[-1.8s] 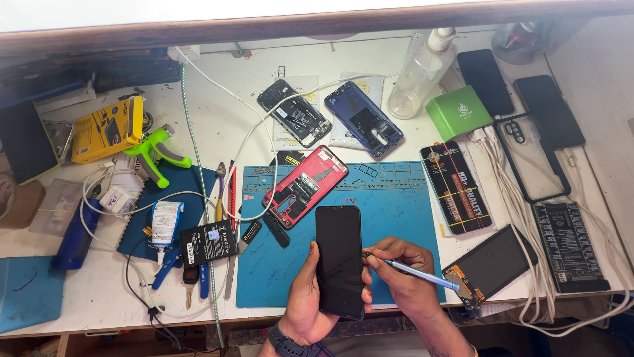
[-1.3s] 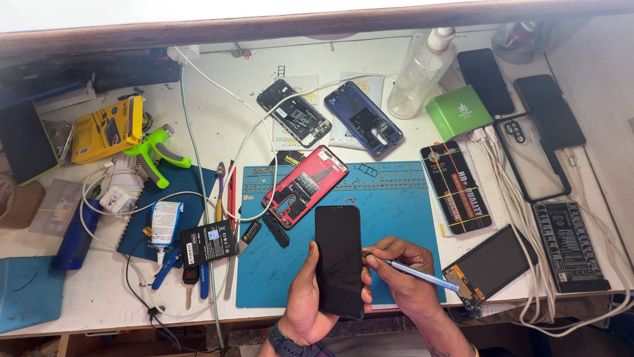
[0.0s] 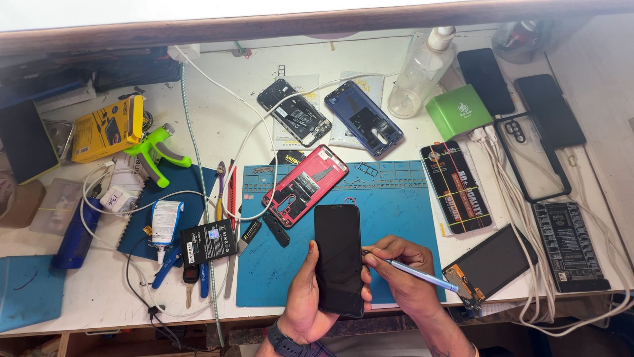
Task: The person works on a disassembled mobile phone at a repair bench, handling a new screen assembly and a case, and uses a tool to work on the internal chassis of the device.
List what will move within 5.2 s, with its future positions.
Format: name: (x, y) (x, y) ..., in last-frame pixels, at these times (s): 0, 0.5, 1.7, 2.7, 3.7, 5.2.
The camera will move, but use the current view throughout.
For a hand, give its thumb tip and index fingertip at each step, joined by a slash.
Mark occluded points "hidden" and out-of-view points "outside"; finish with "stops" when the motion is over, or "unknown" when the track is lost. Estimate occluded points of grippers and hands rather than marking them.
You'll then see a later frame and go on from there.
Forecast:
black smartphone with exposed back: (339, 261) (339, 261) (338, 261) (341, 255) (344, 240) (344, 243)
light blue precision screwdriver: (411, 271) (411, 271) (411, 271) (430, 258) (401, 252) (402, 257)
left hand: (309, 241)/(362, 252) (308, 241)/(361, 253) (308, 242)/(363, 252) (309, 243)/(361, 243) (312, 226)/(321, 209) (309, 232)/(319, 210)
right hand: (372, 259)/(373, 259) (372, 259)/(373, 259) (372, 259)/(373, 259) (411, 233)/(386, 222) (367, 228)/(368, 202) (368, 233)/(367, 205)

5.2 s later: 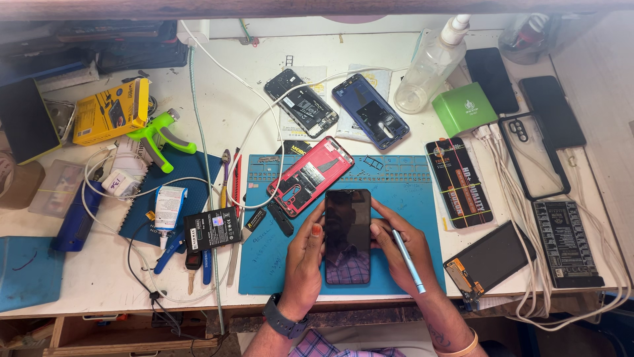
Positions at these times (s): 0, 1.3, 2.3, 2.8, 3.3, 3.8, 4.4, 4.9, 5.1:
light blue precision screwdriver: (405, 253) (404, 253) (405, 254) (407, 256) (402, 290) (375, 285) (374, 290) (387, 304) (464, 268)
left hand: (313, 226)/(323, 203) (315, 226)/(325, 203) (318, 226)/(325, 203) (329, 239)/(322, 204) (303, 241)/(304, 209) (325, 262)/(311, 219) (328, 270)/(322, 223) (325, 266)/(320, 233) (327, 273)/(326, 248)
right hand: (372, 228)/(371, 199) (372, 229)/(372, 200) (373, 229)/(373, 200) (371, 231)/(371, 201) (381, 249)/(375, 235) (370, 263)/(356, 251) (370, 272)/(355, 256) (379, 273)/(375, 250) (417, 259)/(407, 269)

